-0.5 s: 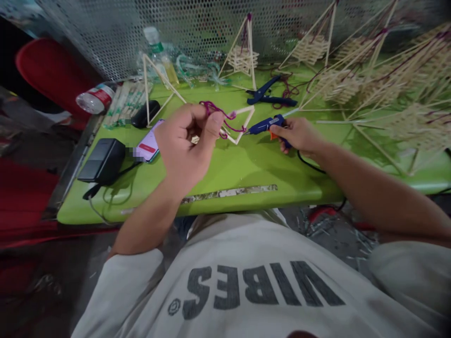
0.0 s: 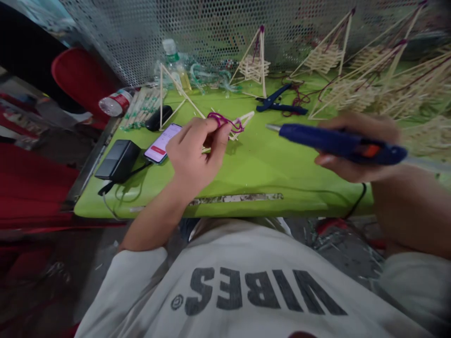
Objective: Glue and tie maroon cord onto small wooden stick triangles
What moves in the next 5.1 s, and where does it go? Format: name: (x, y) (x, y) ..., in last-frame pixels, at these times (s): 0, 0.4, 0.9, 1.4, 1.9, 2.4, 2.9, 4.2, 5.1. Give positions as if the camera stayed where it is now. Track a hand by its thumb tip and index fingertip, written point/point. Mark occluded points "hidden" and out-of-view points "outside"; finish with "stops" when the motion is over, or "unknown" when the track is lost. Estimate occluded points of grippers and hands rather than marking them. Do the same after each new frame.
blue hot glue gun: (342, 146) (300, 154) (295, 148) (288, 150) (290, 150) (306, 151) (309, 157) (302, 153) (315, 145)
left hand: (233, 128)/(220, 138) (232, 126)/(220, 135) (236, 128)/(222, 138) (238, 131)/(223, 140) (239, 127)/(219, 136) (223, 116)/(210, 131) (228, 104)/(217, 133) (227, 108)/(219, 131) (229, 101)/(218, 132)
right hand: (301, 168)/(312, 138) (283, 172)/(287, 154) (276, 167)/(288, 153) (272, 169)/(283, 155) (273, 167)/(284, 154) (280, 166)/(290, 153) (284, 173)/(291, 155) (279, 168)/(290, 156) (289, 170)/(290, 153)

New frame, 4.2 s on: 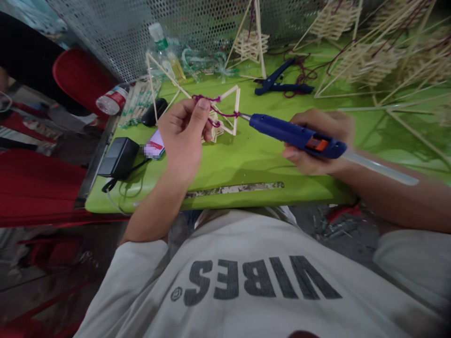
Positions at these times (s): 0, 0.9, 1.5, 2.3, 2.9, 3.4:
blue hot glue gun: (300, 136) (314, 126) (312, 119) (315, 115) (316, 115) (315, 122)
left hand: (208, 91)/(207, 119) (210, 83)/(206, 121) (223, 97)/(210, 126) (224, 93)/(211, 120) (216, 92)/(207, 120) (220, 100)/(215, 123)
right hand: (274, 155)/(286, 140) (285, 156)/(287, 137) (301, 142)/(284, 142) (302, 140)/(284, 139) (312, 136)/(285, 139) (316, 141)/(284, 147)

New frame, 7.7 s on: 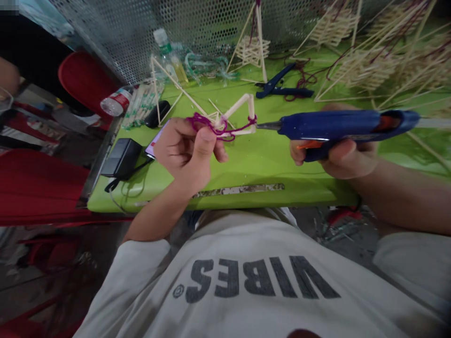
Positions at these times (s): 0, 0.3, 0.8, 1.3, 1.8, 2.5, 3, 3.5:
blue hot glue gun: (343, 126) (345, 126) (343, 124) (340, 123) (341, 123) (342, 123) (338, 84) (286, 105)
small stick triangle with maroon cord: (240, 118) (240, 116) (242, 118) (240, 116) (240, 115) (241, 117) (197, 84) (166, 71)
left hand: (207, 121)/(200, 145) (207, 116)/(203, 138) (211, 110)/(207, 137) (205, 110)/(211, 135) (200, 106)/(208, 135) (206, 105)/(207, 136) (161, 81)/(179, 114) (153, 78)/(162, 90)
right hand: (331, 159)/(301, 140) (337, 158)/(301, 142) (329, 155)/(301, 139) (333, 153)/(307, 135) (329, 155)/(312, 133) (333, 157)/(315, 132) (374, 80)/(301, 120) (283, 102)/(286, 107)

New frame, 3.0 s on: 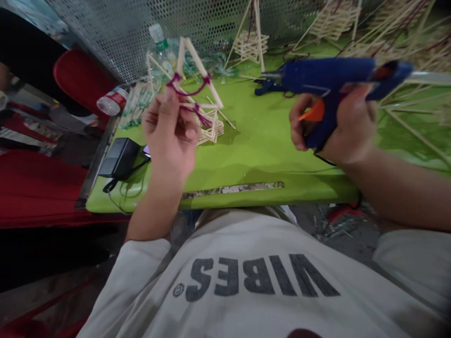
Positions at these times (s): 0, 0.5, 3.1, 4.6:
blue hot glue gun: (338, 80) (285, 102) hidden hidden
small stick triangle with maroon cord: (193, 81) (162, 68) (250, 159) (244, 150)
left hand: (156, 78)/(176, 112) (149, 76)/(158, 88) (252, 145)/(237, 156) (241, 141)/(235, 149)
right hand: (375, 75)/(300, 117) (283, 99)/(285, 105) (231, 108)/(235, 140) (204, 81)/(218, 93)

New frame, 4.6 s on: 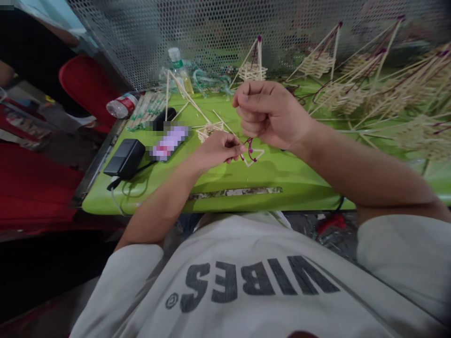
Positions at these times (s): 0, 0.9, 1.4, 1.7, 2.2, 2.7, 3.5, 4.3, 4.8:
small stick triangle with maroon cord: (251, 155) (244, 153) (237, 150) (240, 152) (270, 163) (256, 162) (230, 148) (234, 148) (235, 148)
left hand: (245, 149)/(240, 156) (244, 135)/(233, 147) (242, 132)/(235, 145) (241, 136)/(231, 147) (243, 127)/(237, 138) (255, 141)/(243, 149) (238, 121)/(231, 130) (234, 122)/(225, 127) (236, 120)/(227, 127)
right hand: (231, 96)/(239, 107) (244, 83)/(251, 103) (258, 82)/(262, 105) (253, 95)/(264, 106) (249, 90)/(256, 113) (226, 95)/(243, 118) (242, 137)/(251, 140) (234, 134)/(250, 138) (242, 125)/(247, 135)

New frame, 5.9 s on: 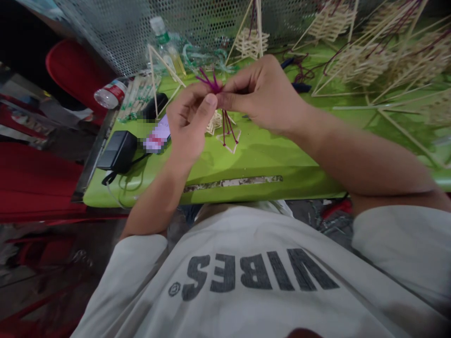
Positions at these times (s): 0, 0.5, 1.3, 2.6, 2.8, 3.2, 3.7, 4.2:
small stick triangle with maroon cord: (231, 140) (221, 144) (226, 145) (227, 149) stops
left hand: (213, 100)/(214, 96) (216, 100)/(219, 105) (229, 104)/(224, 112) (229, 110)/(225, 114) (226, 113)/(226, 116) (231, 111)/(226, 116) (219, 114)/(220, 114) (231, 107)/(225, 117)
right hand: (209, 108)/(239, 114) (221, 91)/(217, 92) (227, 88)/(228, 96) (228, 110)/(219, 96) (225, 107)/(219, 101) (231, 100)/(226, 104) (220, 102)/(227, 104) (228, 100)/(232, 101)

